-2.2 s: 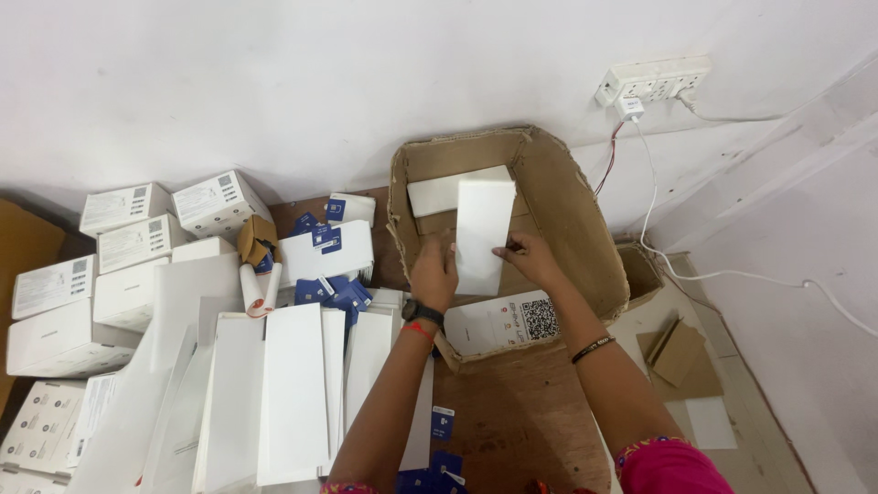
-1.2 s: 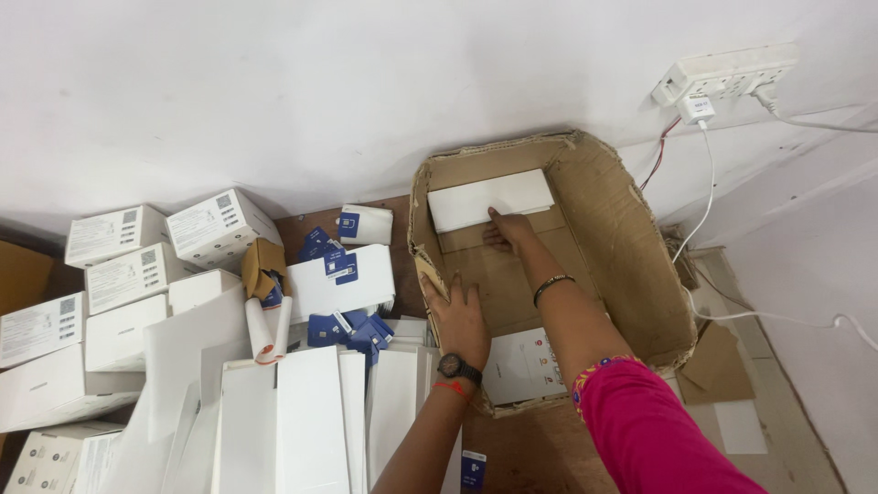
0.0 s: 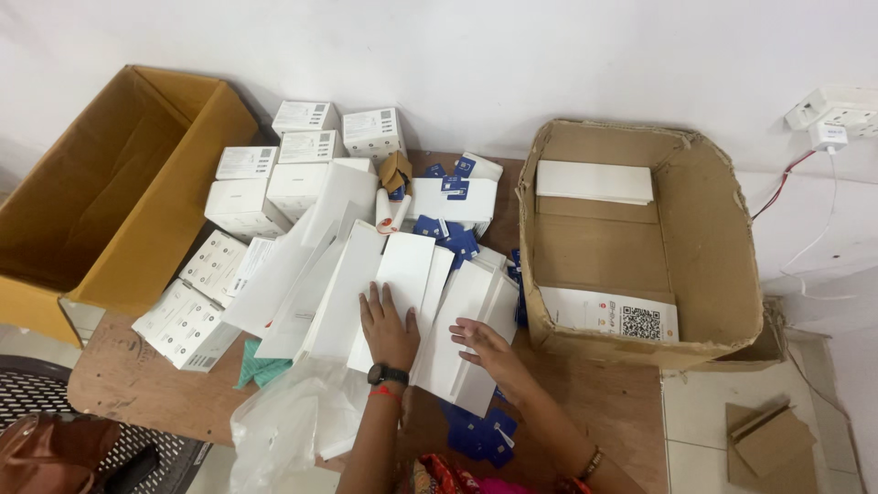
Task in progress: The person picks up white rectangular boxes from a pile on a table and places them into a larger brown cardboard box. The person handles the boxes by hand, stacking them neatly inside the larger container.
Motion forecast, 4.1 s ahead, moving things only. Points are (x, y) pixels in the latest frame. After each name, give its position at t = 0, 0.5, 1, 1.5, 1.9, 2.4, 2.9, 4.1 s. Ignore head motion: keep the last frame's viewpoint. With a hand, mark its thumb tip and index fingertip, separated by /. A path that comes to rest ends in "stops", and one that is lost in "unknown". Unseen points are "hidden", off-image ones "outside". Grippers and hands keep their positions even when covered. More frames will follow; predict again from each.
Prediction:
bunch of flat white rectangular cards: (398, 295) (437, 308) (439, 313) (441, 321) (448, 322) (447, 327) (451, 321) (607, 211)
left hand: (411, 309)/(384, 284) (449, 341)/(438, 315) (430, 334)/(403, 309) (419, 322)/(393, 302) (410, 320)/(385, 302) (430, 325)/(406, 305) (437, 307)/(414, 297) (565, 241)/(557, 208)
right hand: (467, 327)/(455, 322) (467, 304)/(459, 303) (466, 308)/(454, 308) (460, 316)/(453, 308) (459, 321)/(453, 314) (457, 321)/(450, 314) (466, 324)/(457, 311) (609, 228)/(607, 233)

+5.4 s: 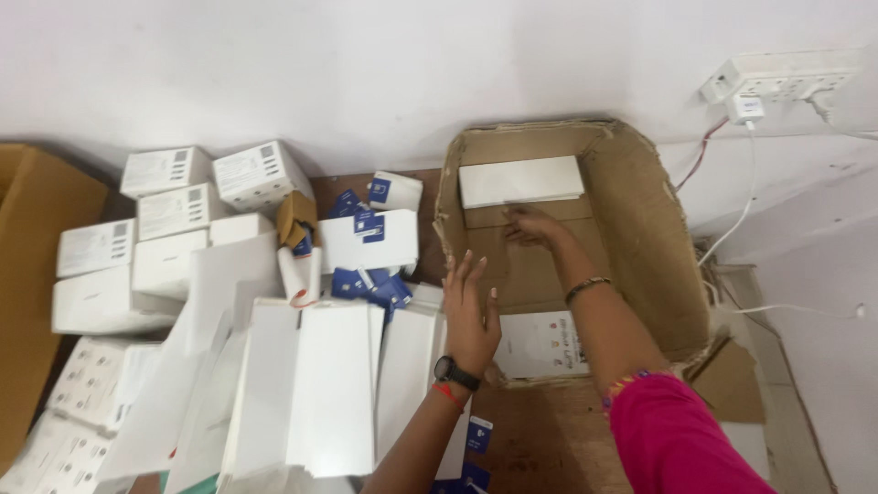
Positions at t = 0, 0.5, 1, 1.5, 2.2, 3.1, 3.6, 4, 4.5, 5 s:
bunch of flat white rectangular cards: hidden (332, 400) (355, 406) (383, 416) (519, 448) (553, 247) (519, 187) (515, 181) stops
left hand: (491, 292)/(482, 259) (383, 402)/(324, 380) (395, 422)/(345, 394) (384, 429)/(349, 405) (486, 472)/(490, 451) (472, 310)/(462, 284) (493, 337)/(467, 299) (492, 340)/(466, 299) (460, 351)/(435, 317) (382, 422)/(347, 395)
right hand: (504, 209)/(508, 214) (422, 372)/(402, 372) (399, 384)/(389, 380) (406, 383)/(399, 379) (549, 443)/(541, 427) (579, 258)/(567, 266) (526, 191)/(514, 199) (509, 191)/(501, 207) (473, 276)/(464, 283) (417, 369)/(394, 372)

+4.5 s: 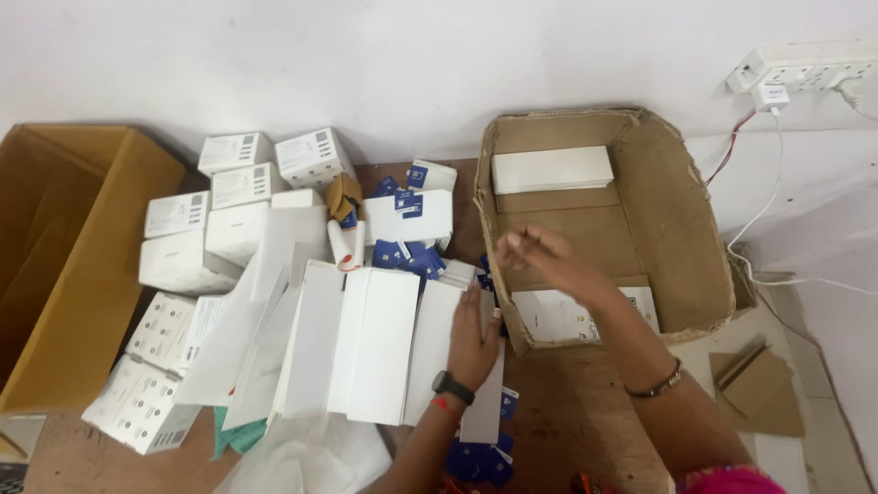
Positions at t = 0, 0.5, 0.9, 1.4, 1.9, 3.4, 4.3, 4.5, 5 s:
bunch of flat white rectangular cards: hidden (396, 349) (424, 362) (424, 369) (425, 371) (604, 389) (563, 173) (557, 167) (555, 162)
left hand: (496, 313)/(474, 281) (419, 375)/(389, 348) (392, 366)/(363, 347) (397, 376)/(375, 357) (386, 363)/(363, 357) (576, 395)/(578, 368) (515, 290)/(528, 241) (513, 292)/(530, 246) (515, 288)/(532, 260)
right hand: (514, 239)/(504, 249) (454, 331)/(431, 336) (445, 335)/(437, 332) (444, 336)/(435, 331) (443, 338)/(434, 334) (615, 408)/(605, 393) (571, 181)/(564, 184) (560, 178)/(552, 182) (553, 176)/(548, 193)

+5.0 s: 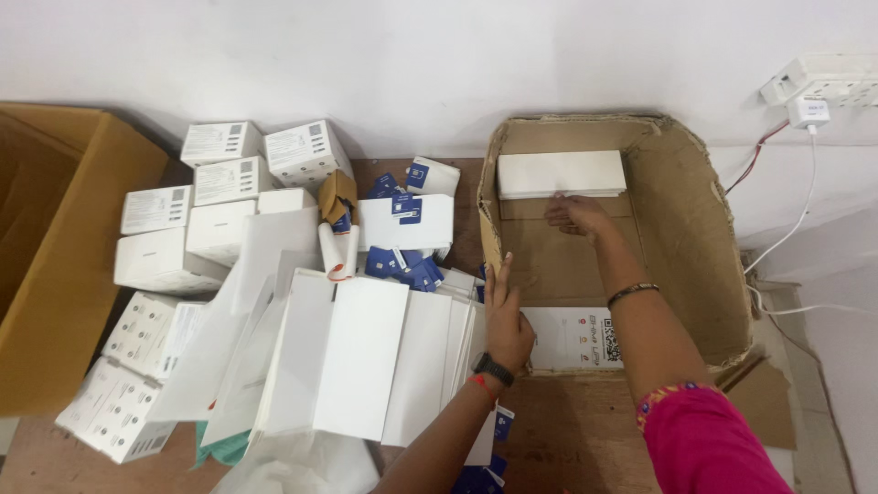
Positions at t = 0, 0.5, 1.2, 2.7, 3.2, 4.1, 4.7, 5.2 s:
bunch of flat white rectangular cards: hidden (357, 383) (373, 391) (409, 395) (490, 381) (569, 250) (595, 196) (558, 171)
left hand: (513, 315)/(532, 287) (441, 361)/(422, 334) (398, 406)/(371, 379) (387, 389)/(362, 379) (476, 383)/(466, 354) (547, 257)/(537, 251) (543, 264)/(542, 235) (547, 265)/(551, 237)
right hand: (556, 192)/(550, 209) (517, 328)/(484, 325) (451, 353)/(420, 358) (431, 373)/(426, 359) (509, 362)/(517, 317) (584, 262)/(592, 244) (603, 204)/(598, 205) (560, 177)/(547, 200)

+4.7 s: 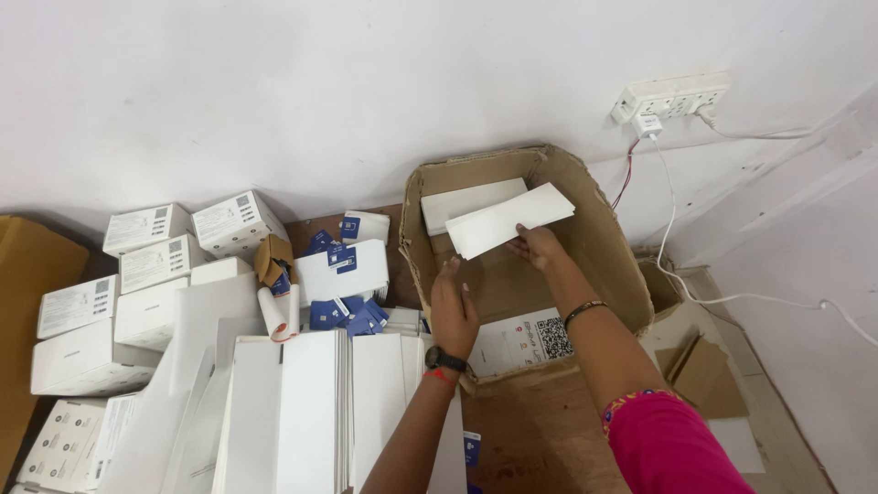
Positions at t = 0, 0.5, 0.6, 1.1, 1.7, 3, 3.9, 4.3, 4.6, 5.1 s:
bunch of flat white rectangular cards: (509, 220) (476, 203) stops
bunch of flat white rectangular cards: hidden hidden hidden hidden (310, 409) (374, 411) (368, 417) (362, 422) (425, 363) (502, 276)
left hand: (464, 286)/(457, 261) (467, 286)/(465, 262) (468, 286)/(466, 262) (423, 312)/(420, 288) (342, 432)/(283, 423) (334, 430)/(296, 424) (334, 436)/(309, 426) (339, 431)/(317, 431) (410, 393)/(396, 379) (480, 286)/(472, 276)
right hand: (518, 225)/(515, 226) (478, 208)/(472, 230) (481, 206)/(474, 231) (467, 225)/(452, 237) (386, 394)/(371, 394) (383, 390)/(372, 388) (379, 395)/(374, 389) (373, 402)/(371, 390) (445, 367)/(441, 349) (502, 276)/(500, 265)

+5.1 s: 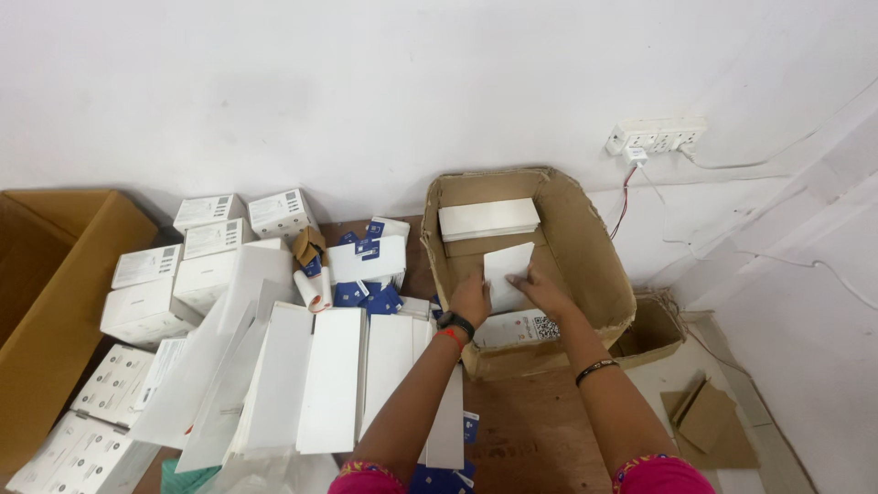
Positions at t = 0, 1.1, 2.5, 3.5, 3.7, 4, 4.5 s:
bunch of flat white rectangular cards: (509, 276) (502, 224) (486, 219) stops
single white rectangular card: hidden hidden (392, 371) (390, 378) (384, 378) (401, 405) (369, 423)
small stack of white rectangular cards: hidden hidden (441, 392) (434, 381) (430, 386) (430, 383) (423, 376)
left hand: (489, 281)/(483, 273) (467, 290)/(466, 289) (395, 382)/(381, 366) (395, 398)/(385, 389) (381, 400)/(373, 388) (394, 408)/(385, 394) (359, 419)/(355, 411)
right hand: (509, 274)/(508, 267) (508, 226)/(505, 227) (456, 399)/(453, 398) (426, 409)/(451, 383) (421, 408)/(439, 387) (414, 415)/(432, 377) (429, 427)/(415, 376)

